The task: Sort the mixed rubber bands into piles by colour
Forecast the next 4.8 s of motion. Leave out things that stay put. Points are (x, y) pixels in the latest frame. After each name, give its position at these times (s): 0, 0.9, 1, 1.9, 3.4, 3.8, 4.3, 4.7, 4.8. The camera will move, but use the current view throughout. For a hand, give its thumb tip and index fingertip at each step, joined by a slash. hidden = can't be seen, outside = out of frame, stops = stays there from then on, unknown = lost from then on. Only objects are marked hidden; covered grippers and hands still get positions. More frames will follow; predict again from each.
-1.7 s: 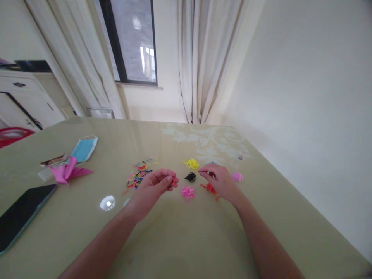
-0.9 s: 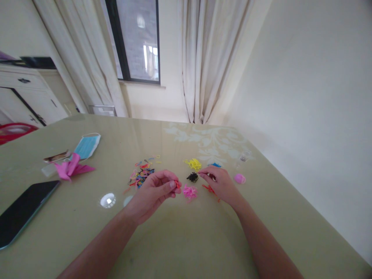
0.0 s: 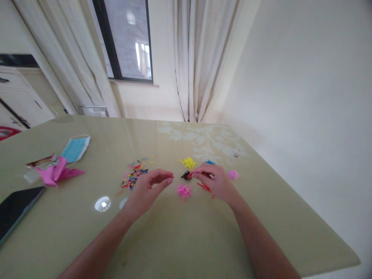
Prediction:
yellow rubber band: hidden hidden hidden (182, 183) (191, 166) hidden hidden hidden hidden
left hand: (171, 179)/(171, 177) (151, 170)/(151, 172) (154, 169)/(154, 171) (177, 186)/(178, 183) (152, 171)/(153, 170) (159, 173)/(158, 174) (176, 185)/(177, 185) stops
right hand: (192, 173)/(189, 175) (209, 170)/(207, 174) (205, 168)/(203, 171) (189, 181)/(186, 183) (195, 166)/(190, 166) (188, 172)/(183, 172) (177, 184)/(175, 184) (182, 178)/(181, 181) (182, 179)/(181, 183)

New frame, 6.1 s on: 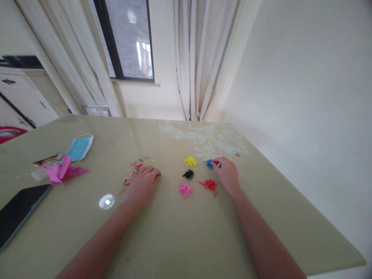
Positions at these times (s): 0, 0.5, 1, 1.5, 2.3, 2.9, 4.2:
yellow rubber band: hidden (176, 178) (181, 182) (180, 184) (196, 164) hidden hidden
yellow rubber band: hidden hidden hidden hidden hidden (163, 163) (181, 181)
left hand: (158, 175)/(160, 178) (169, 177)/(171, 177) (176, 185)/(178, 184) (175, 184)/(176, 182) (157, 179)/(156, 179) (162, 165)/(162, 165) (165, 171)/(166, 177)
right hand: (213, 161)/(210, 163) (192, 171)/(191, 169) (184, 182)/(181, 181) (186, 183)/(183, 183) (199, 163)/(196, 164) (188, 166)/(185, 168) (186, 177)/(182, 189)

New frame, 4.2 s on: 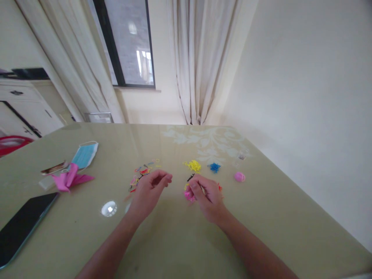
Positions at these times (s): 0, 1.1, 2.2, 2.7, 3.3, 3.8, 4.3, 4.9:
yellow rubber band: (186, 186) (199, 164) hidden hidden hidden hidden hidden hidden
red rubber band: hidden hidden (182, 183) (181, 183) (184, 186) (189, 182) (212, 176) hidden
left hand: (170, 176)/(170, 182) (165, 172)/(165, 174) (180, 186)/(180, 185) (180, 184)/(180, 183) (181, 185)/(181, 191) (168, 180)/(171, 180) (162, 182)/(166, 184) (175, 181)/(176, 176)
right hand: (191, 182)/(187, 194) (201, 165)/(198, 166) (184, 182)/(183, 185) (184, 183)/(184, 189) (189, 185)/(188, 194) (192, 182)/(190, 185) (211, 176)/(211, 178) (205, 173)/(204, 174)

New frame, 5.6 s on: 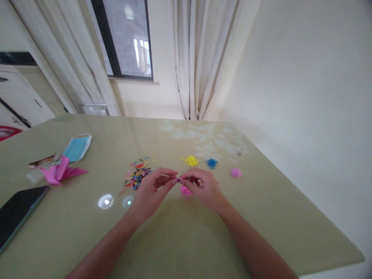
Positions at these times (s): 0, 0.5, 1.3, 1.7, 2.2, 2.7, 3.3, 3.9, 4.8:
blue rubber band: (178, 180) (190, 173) (213, 161) hidden hidden hidden hidden hidden hidden
pink rubber band: hidden hidden hidden (176, 175) (182, 178) (193, 173) (192, 177) (184, 184) hidden
black rubber band: hidden hidden hidden hidden hidden hidden hidden (164, 168) (184, 178)
left hand: (177, 180)/(176, 176) (158, 173)/(160, 174) (160, 171)/(163, 171) (173, 176)/(171, 171) (178, 180)/(176, 174) (154, 176)/(157, 176) (155, 175)/(157, 180) (160, 169)/(158, 169) (173, 175)/(176, 172)
right hand: (179, 179)/(179, 181) (193, 173)/(191, 175) (215, 159)/(212, 161) (206, 158)/(204, 160) (186, 177)/(185, 179) (195, 170)/(193, 175) (195, 172)/(192, 178) (184, 183)/(181, 187) (188, 181)/(186, 181)

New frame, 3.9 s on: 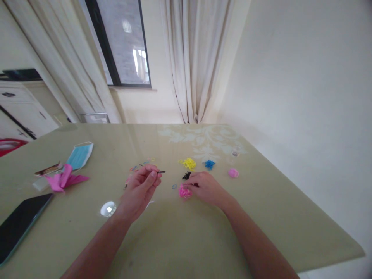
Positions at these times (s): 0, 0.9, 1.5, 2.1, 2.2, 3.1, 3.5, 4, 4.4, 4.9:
black rubber band: (162, 171) (181, 180) (190, 176) hidden hidden hidden hidden hidden hidden hidden
blue rubber band: (174, 187) (174, 187) (175, 182) (176, 178) (177, 179) (191, 176) (194, 174) (194, 170) (210, 161) hidden
left hand: (158, 172)/(157, 172) (171, 178)/(174, 175) (172, 187)/(175, 189) (172, 179)/(174, 178) (173, 179)/(175, 178) (174, 181)/(175, 177) (166, 177)/(168, 176) (152, 178)/(153, 181) (150, 177)/(154, 176) (148, 171)/(154, 173)
right hand: (183, 185)/(181, 190) (185, 183)/(183, 183) (191, 176)/(190, 174) (191, 172)/(190, 174) (190, 171)/(190, 173) (190, 175)/(190, 174) (193, 172)/(189, 175) (196, 168)/(197, 174) (210, 158)/(209, 161) (213, 156)/(211, 161)

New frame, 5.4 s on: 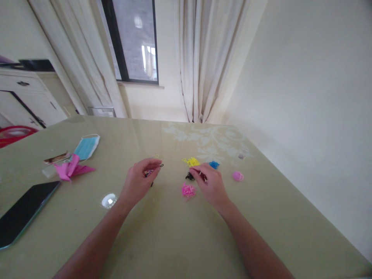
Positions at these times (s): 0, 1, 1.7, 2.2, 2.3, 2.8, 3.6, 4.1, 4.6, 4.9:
black rubber band: (162, 165) (181, 182) (195, 172) hidden hidden hidden hidden hidden hidden hidden
blue rubber band: hidden hidden hidden (164, 170) (171, 170) (182, 181) (190, 174) (192, 171) (198, 166) (214, 156)
left hand: (161, 167)/(161, 164) (180, 182)/(176, 173) (156, 176)/(157, 178) (160, 172)/(163, 173) (167, 173)/(168, 174) (180, 182)/(180, 183) (153, 175)/(155, 176) (155, 171)/(156, 174) (154, 169)/(155, 170) (154, 168)/(156, 169)
right hand: (191, 170)/(189, 172) (183, 181)/(182, 185) (197, 171)/(195, 172) (197, 171)/(194, 172) (196, 170)/(192, 172) (185, 179)/(183, 182) (195, 172)/(191, 174) (195, 168)/(192, 173) (200, 164)/(197, 168) (216, 155)/(215, 158)

